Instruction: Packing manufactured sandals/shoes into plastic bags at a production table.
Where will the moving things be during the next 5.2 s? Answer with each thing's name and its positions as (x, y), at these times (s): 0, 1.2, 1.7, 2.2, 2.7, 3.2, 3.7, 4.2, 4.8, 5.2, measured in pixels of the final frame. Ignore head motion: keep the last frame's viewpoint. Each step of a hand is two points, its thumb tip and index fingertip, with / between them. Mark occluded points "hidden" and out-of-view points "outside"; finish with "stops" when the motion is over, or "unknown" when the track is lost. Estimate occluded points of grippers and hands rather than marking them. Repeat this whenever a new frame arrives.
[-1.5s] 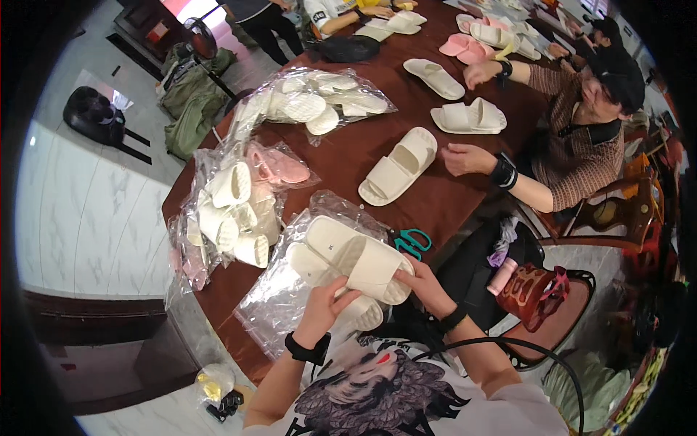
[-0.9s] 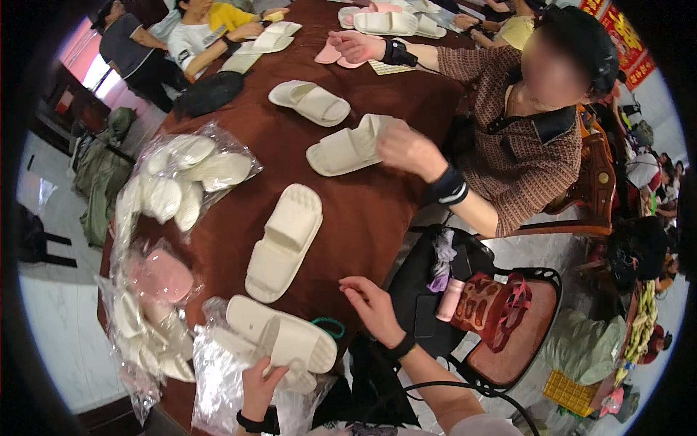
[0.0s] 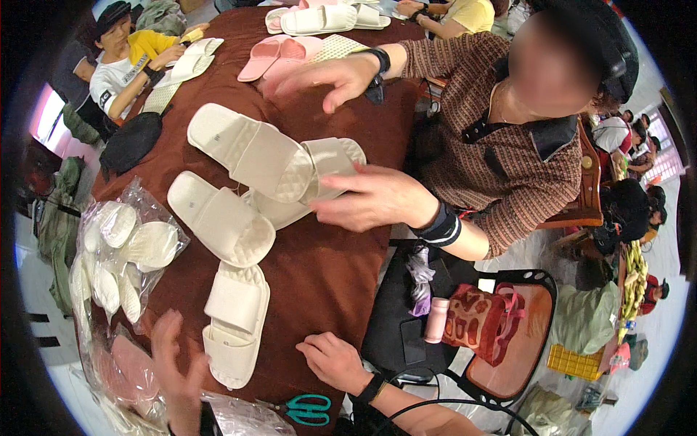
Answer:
pair of white slide sandals: (235, 185) (232, 144) stops
teal-handled scissors: (302, 410) (302, 410) (302, 410) (305, 411) (307, 375) (275, 342) (286, 343) (284, 335) (287, 341) (287, 341)
pair of white slide sandals: (128, 422) (128, 422) (128, 422) (128, 422) (128, 422) (128, 422) hidden hidden (167, 381) (220, 345)
clear plastic bag: (126, 423) (126, 423) (126, 423) (126, 423) (126, 423) (126, 423) hidden hidden (167, 382) (223, 346)
left hand: (207, 364)/(170, 319) (215, 433)/(182, 413) outside outside outside (130, 422)/(111, 420) (120, 413)/(107, 407) (108, 416)/(102, 410) (184, 416)/(137, 398) (175, 365)/(151, 351)
right hand: (310, 359)/(301, 345) (324, 341)/(316, 338) outside (318, 401)/(300, 395) (325, 370)/(305, 368) (296, 348)/(277, 341) (305, 330)/(299, 316) (310, 344)/(297, 331) (316, 334)/(304, 327) (321, 325)/(310, 318)

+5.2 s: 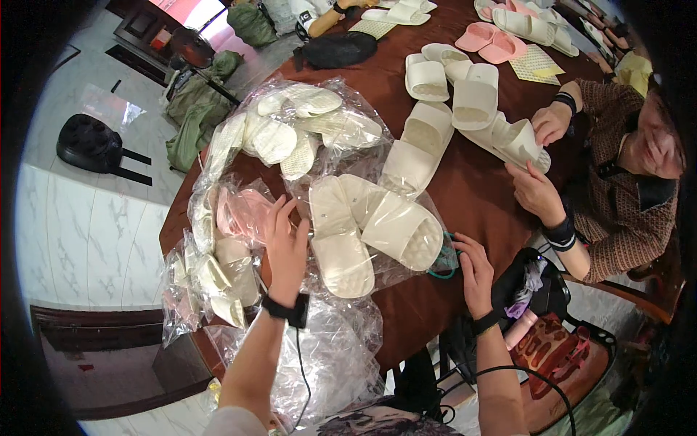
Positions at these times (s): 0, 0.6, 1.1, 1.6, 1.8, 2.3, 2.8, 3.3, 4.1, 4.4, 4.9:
pair of white slide sandals: (370, 229) (369, 231) (353, 227) (298, 347) (304, 362) (314, 353) (320, 351) (319, 344) (332, 334) (327, 337) (298, 350)
clear plastic bag: (372, 231) (372, 233) (345, 229) (284, 351) (299, 365) (304, 358) (316, 355) (315, 350) (328, 338) (324, 342) (300, 354)
left hand: (312, 225)/(294, 204) (323, 184)/(317, 171) (221, 160)/(231, 170) (219, 366)/(218, 361) (266, 384)/(255, 375) (261, 385)/(262, 378) (287, 402)/(294, 382) (273, 387)/(287, 351) (310, 359)/(323, 337) (306, 352)/(324, 342) (281, 363)/(292, 351)
right hand: (462, 256)/(456, 247) (458, 262)/(468, 244) (476, 240)/(467, 238) (344, 280)/(346, 264) (340, 351)/(330, 336) (360, 352)/(361, 345) (370, 351)/(372, 345) (359, 337)/(366, 332) (361, 333)/(366, 330) (349, 335)/(353, 329) (329, 338)/(334, 333)

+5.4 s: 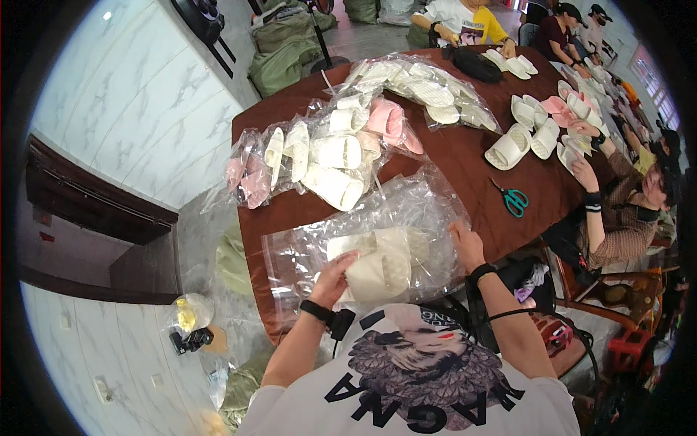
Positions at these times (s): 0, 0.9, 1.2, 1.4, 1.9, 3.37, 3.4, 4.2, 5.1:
pair of white slide sandals: (372, 265) (367, 260) (351, 262) (361, 255) (338, 259) (484, 158) (484, 157) (474, 164) (474, 164)
clear plastic bag: (392, 256) (392, 248) (381, 249) (398, 236) (394, 241) (413, 241) (413, 241) (358, 249) (393, 240)
left hand: (350, 256)/(357, 251) (373, 258)/(375, 260) (358, 266)/(359, 272) (367, 268)/(358, 279) (332, 267)/(337, 273) (447, 163)/(433, 143) (426, 175)/(413, 151) (286, 268)/(284, 259) (362, 283)/(349, 252)
right hand: (452, 230)/(453, 228) (424, 242)/(420, 224) (425, 227)/(431, 209) (443, 203)/(448, 191) (461, 205)/(451, 201) (519, 182)/(525, 171) (515, 186)/(518, 176) (434, 238)/(435, 236) (440, 254)/(435, 224)

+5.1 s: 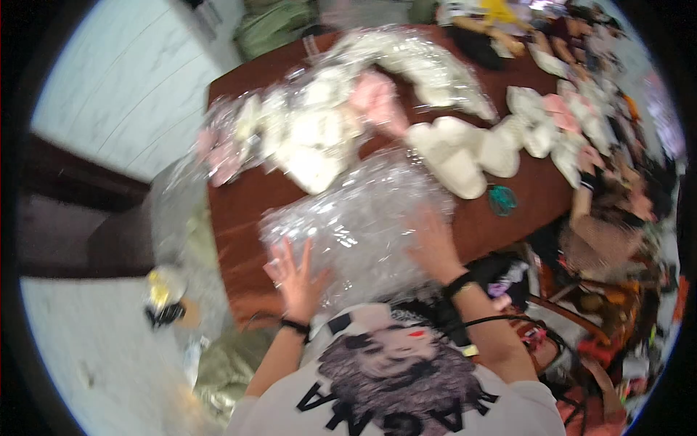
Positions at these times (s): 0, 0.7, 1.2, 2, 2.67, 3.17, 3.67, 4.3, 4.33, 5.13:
pair of white slide sandals: (316, 147) (316, 147) (330, 149) (388, 236) (380, 239) (379, 240) (335, 235) (292, 271) (287, 272) (461, 148)
clear plastic bag: (314, 149) (314, 149) (325, 150) (373, 241) (370, 243) (378, 244) (359, 247) (369, 239) (370, 238) (387, 213)
left hand: (325, 274)/(311, 241) (279, 188)/(269, 173) (328, 150)/(311, 139) (322, 249)/(317, 244) (321, 253)/(328, 245) (366, 260)/(376, 257) (324, 252)/(331, 249) (290, 269)/(293, 277) (285, 271)/(288, 279) (475, 138)/(464, 145)
right hand: (411, 247)/(407, 215) (412, 252)/(400, 231) (411, 215)/(416, 186) (428, 217)/(427, 208) (428, 216)/(423, 210) (424, 215)/(420, 222) (412, 226)/(408, 218) (428, 218)/(423, 216) (430, 218)/(425, 216) (421, 233)/(422, 226)

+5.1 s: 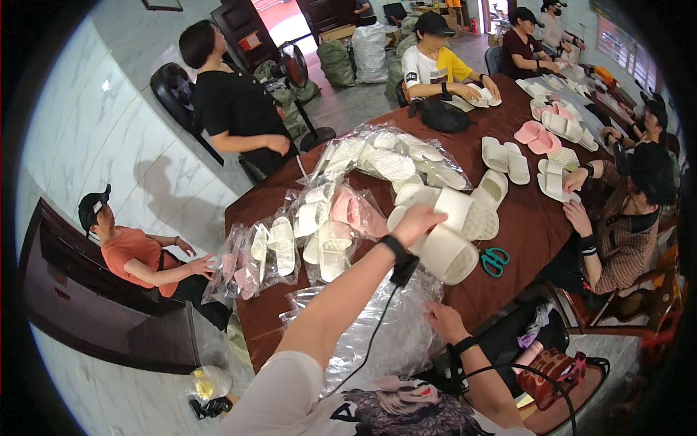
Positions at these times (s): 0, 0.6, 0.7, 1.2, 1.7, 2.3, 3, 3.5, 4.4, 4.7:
teal-handled scissors: (493, 259) (485, 264) (484, 266) (506, 278) (496, 268) (501, 256) (493, 251) (510, 254) (486, 292) (486, 292)
left hand: (443, 217)/(437, 226) (443, 230)/(439, 224) (445, 228)/(443, 224) (454, 228)/(450, 225) (464, 233)/(463, 231) (490, 246)/(482, 240) (480, 255)/(481, 256) (484, 248)/(486, 249) (216, 329)/(217, 326) (221, 350)/(222, 348)
right hand: (425, 313)/(426, 306) (495, 271)/(494, 257) (492, 274)/(493, 256) (498, 282)/(508, 264) (492, 271)/(501, 258) (500, 261)/(505, 245) (492, 254)/(492, 245) (506, 261)/(508, 247) (451, 261)/(447, 244) (446, 251)/(445, 241)

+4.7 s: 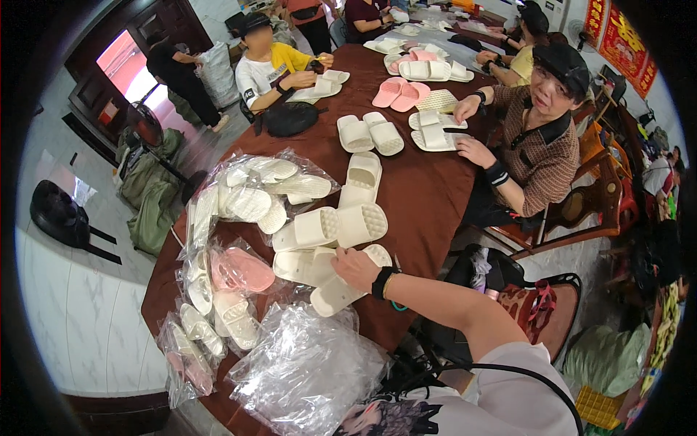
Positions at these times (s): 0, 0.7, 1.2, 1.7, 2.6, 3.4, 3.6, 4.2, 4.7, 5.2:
pair of white slide sandals: (330, 258) (322, 244) (326, 248) (364, 255) (345, 329) (379, 177) (361, 194) stops
pink sandals in a clear bag: (187, 362) (187, 362) (187, 362) (187, 362) (187, 362) (187, 362) (187, 362) (187, 360) (224, 380) (230, 384)
left hand: outside (191, 390)/(193, 389) (258, 311)/(265, 307) (294, 232)/(295, 235) (342, 303)/(342, 297) outside outside (178, 381)/(176, 382) (227, 420)/(228, 415) (215, 417)/(218, 408)
right hand: (343, 269)/(337, 260) (339, 258)/(335, 253) (351, 241)/(353, 239) (452, 260)/(452, 259) (366, 281)/(361, 275) (396, 167)/(393, 160) (363, 231)/(359, 228) (354, 328)/(352, 327) (233, 373)/(224, 368) (224, 392)/(220, 390)

